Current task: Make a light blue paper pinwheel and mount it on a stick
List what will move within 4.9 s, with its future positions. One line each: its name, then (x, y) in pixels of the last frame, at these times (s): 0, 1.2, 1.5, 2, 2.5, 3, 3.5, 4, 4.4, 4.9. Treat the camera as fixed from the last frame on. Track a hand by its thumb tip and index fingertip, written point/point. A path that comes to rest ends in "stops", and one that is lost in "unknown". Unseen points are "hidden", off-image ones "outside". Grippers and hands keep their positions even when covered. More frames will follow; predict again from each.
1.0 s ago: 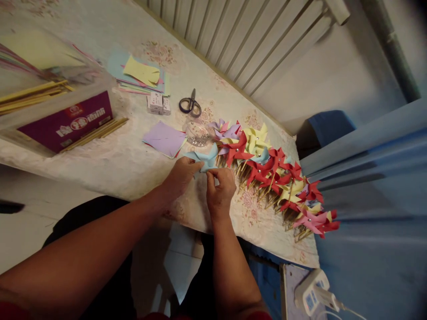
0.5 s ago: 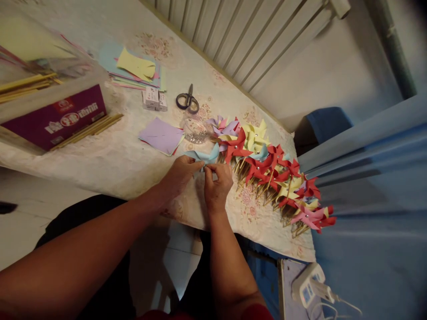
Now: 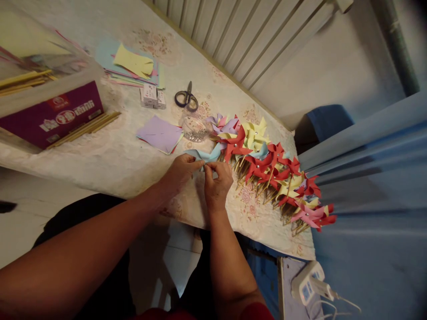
right hand: (209, 164)/(205, 169) (210, 167)/(206, 173) (209, 168)/(205, 175) (208, 168)/(205, 174) (208, 167)/(205, 173) (207, 167)/(205, 171) (206, 166)/(212, 164) (205, 168)/(207, 172) stops

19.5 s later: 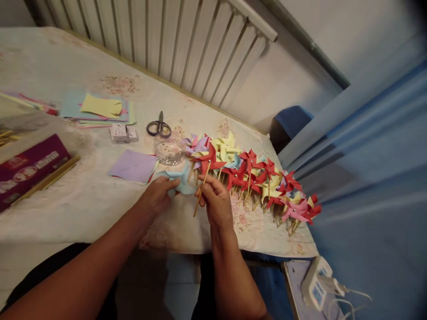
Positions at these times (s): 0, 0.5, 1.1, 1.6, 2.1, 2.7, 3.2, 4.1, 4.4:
light blue paper pinwheel: (182, 180) (188, 181) (181, 184) (146, 237) (137, 271) (140, 278) stops
thin wooden stick: (202, 188) (211, 187) (216, 190) (241, 228) (263, 272) (271, 298) (265, 292) (253, 280) (254, 281)
left hand: (185, 180)/(183, 184) (191, 182)/(189, 182) (186, 186)/(184, 187) (153, 234)/(152, 228) (145, 270)/(145, 259) (149, 275)/(149, 263) (149, 275)/(147, 266) (147, 280)/(147, 268) (147, 279)/(147, 266)
right hand: (202, 183)/(198, 177) (210, 183)/(208, 174) (214, 186)/(214, 179) (243, 235)/(236, 220) (264, 277)/(256, 273) (272, 302)/(261, 297) (267, 298)/(256, 289) (252, 285)/(247, 281) (254, 287)/(249, 283)

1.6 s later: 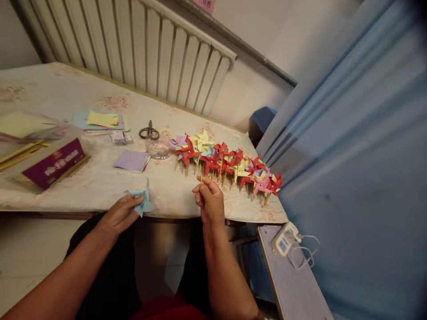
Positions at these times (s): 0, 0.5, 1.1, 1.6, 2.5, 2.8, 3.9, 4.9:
light blue paper pinwheel: (143, 201) (139, 220) (141, 224) (142, 224) (139, 224) (140, 223) stops
thin wooden stick: (201, 181) (207, 195) (211, 206) stops
left hand: (148, 198)/(148, 197) (143, 218)/(143, 215) (147, 222)/(146, 217) stops
right hand: (200, 183)/(199, 179) (206, 195)/(205, 199) (209, 205)/(208, 209) (209, 207)/(207, 209) (205, 207)/(205, 209) (205, 208)/(206, 210) stops

